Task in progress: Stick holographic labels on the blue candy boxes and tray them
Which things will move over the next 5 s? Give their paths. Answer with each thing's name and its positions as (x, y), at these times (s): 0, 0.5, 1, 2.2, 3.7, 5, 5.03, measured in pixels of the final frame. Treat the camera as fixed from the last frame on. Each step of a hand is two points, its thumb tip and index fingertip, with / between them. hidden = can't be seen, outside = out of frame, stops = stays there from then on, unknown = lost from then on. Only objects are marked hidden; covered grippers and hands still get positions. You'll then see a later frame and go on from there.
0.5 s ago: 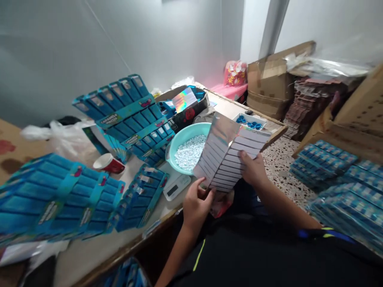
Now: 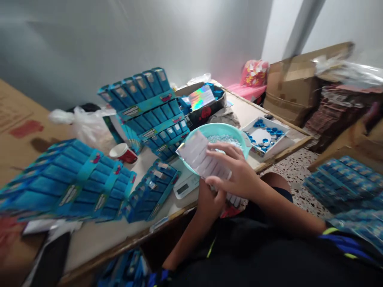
holographic label sheet: (208, 166) (224, 191) (225, 193) (220, 187) (224, 150) stops
small holographic label: hidden hidden hidden hidden (149, 201) (151, 190) (150, 190)
left hand: (226, 183)/(221, 164) (204, 188)/(199, 173) (197, 187)/(201, 178) (194, 188)/(199, 182) (142, 196)/(144, 196) (143, 191)/(139, 187) (143, 191)/(138, 186)
right hand: (204, 177)/(202, 152) (209, 182)/(203, 182) (220, 195)/(207, 177) (204, 176)/(203, 184) (151, 203)/(158, 202) (150, 200)/(157, 202) (150, 200)/(157, 202)

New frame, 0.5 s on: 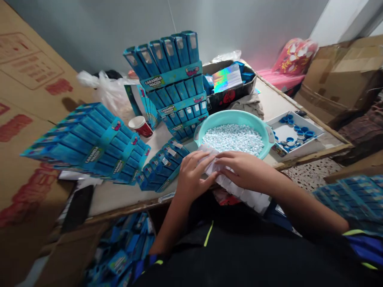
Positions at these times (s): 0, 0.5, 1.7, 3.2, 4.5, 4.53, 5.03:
holographic label sheet: (235, 182) (234, 183) (232, 178) (244, 140) stops
small holographic label: hidden hidden hidden (160, 175) (163, 165) (162, 165) (163, 160)
left hand: (218, 175)/(216, 159) (208, 172)/(214, 164) (207, 173)/(215, 169) (155, 169)/(157, 170) (155, 165)/(153, 161) (155, 165)/(151, 159) (153, 161)/(152, 158)
right hand: (223, 170)/(216, 169) (232, 185)/(222, 164) (221, 163)/(217, 171) (163, 177)/(169, 178) (161, 174)/(167, 178) (161, 174)/(167, 178) (172, 174)/(175, 177)

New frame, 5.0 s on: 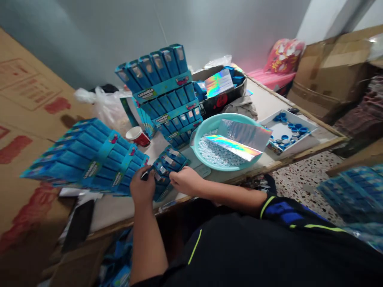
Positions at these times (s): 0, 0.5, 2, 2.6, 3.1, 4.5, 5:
holographic label sheet: (238, 141) (238, 139) (242, 167) (235, 168) (235, 168) hidden (248, 164)
small holographic label: hidden hidden hidden hidden hidden (142, 198) (149, 213)
left hand: (151, 171)/(150, 167) (221, 171)/(226, 164) (229, 163)/(229, 160) (210, 165)/(214, 154) (208, 166)/(213, 163) (153, 192)/(138, 194) (155, 211)/(140, 214)
right hand: (170, 182)/(174, 184) (258, 142)/(275, 124) (231, 158)/(229, 161) (219, 158)/(219, 166) (218, 158)/(217, 165) unknown

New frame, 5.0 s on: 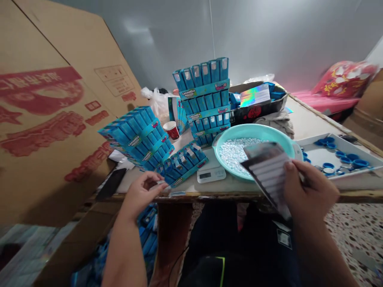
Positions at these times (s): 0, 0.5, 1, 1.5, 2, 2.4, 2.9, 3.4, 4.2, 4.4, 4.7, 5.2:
holographic label sheet: (269, 175) (265, 153) (265, 153) (265, 153) (265, 153) (265, 153) (265, 153) (265, 153) (264, 146) (261, 143) (252, 127) (158, 210)
small holographic label: (163, 184) (160, 179) (164, 177) (171, 175) (170, 171) (166, 170) (169, 170) stops
left hand: (168, 184)/(157, 182) (165, 177)/(161, 178) (159, 171)/(157, 173) (170, 169)/(169, 170) (169, 163)/(169, 165) (165, 162)/(165, 163) (170, 163)/(169, 165) (172, 163)/(167, 158) unknown
right hand: (288, 161)/(284, 158) (183, 178)/(184, 164) (176, 179)/(174, 177) (172, 178)/(175, 177) (171, 174)/(177, 178) stops

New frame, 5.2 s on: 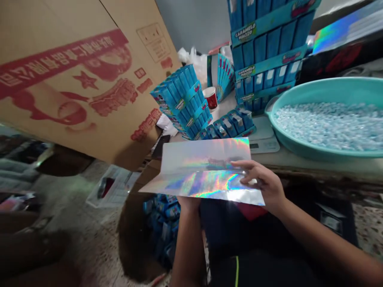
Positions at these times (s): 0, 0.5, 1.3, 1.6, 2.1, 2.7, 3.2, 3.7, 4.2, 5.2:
holographic label sheet: (202, 169) (190, 175) (228, 185) (237, 187) (248, 192) (242, 194) (239, 191) (246, 176) (375, 107) (375, 107)
small holographic label: hidden hidden hidden hidden hidden hidden (211, 187) (223, 188) (212, 181) (200, 152)
left hand: (176, 178)/(190, 163) (173, 179)/(160, 179) (205, 184)/(189, 169) (207, 189)/(205, 181) (213, 188)/(216, 186) (207, 191)/(210, 188) (206, 197)/(211, 199) (225, 205)/(228, 209) (203, 181)/(193, 183) (194, 144)/(190, 146)
right hand: (241, 185)/(246, 187) (215, 181)/(218, 166) (225, 177)/(213, 171) (235, 181)/(218, 179) (236, 186)/(229, 187) (231, 187)/(223, 188) (235, 187)/(226, 187) (259, 165)/(249, 165) (342, 83)/(353, 60) (206, 155)/(211, 153)

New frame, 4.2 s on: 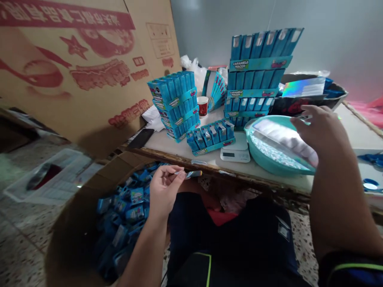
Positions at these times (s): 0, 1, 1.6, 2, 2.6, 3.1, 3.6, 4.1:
tray of blue candy boxes: (211, 138) (211, 138) (211, 138) (211, 138) (210, 136) (208, 137) (194, 139) (196, 142)
small holographic label: (191, 174) (185, 148) (189, 143) (192, 142) hidden hidden hidden hidden
left hand: (184, 172)/(173, 174) (182, 140)/(176, 141) (190, 134)/(187, 133) (191, 135)/(187, 131) (185, 134)/(187, 132) (202, 148)/(193, 139) unknown
right hand: (294, 118)/(301, 106) (190, 151)/(194, 151) (192, 149)/(194, 154) (197, 147)/(202, 153) (232, 130)/(236, 123) (223, 135)/(227, 129) (210, 142)/(209, 135) (210, 143)/(205, 148)

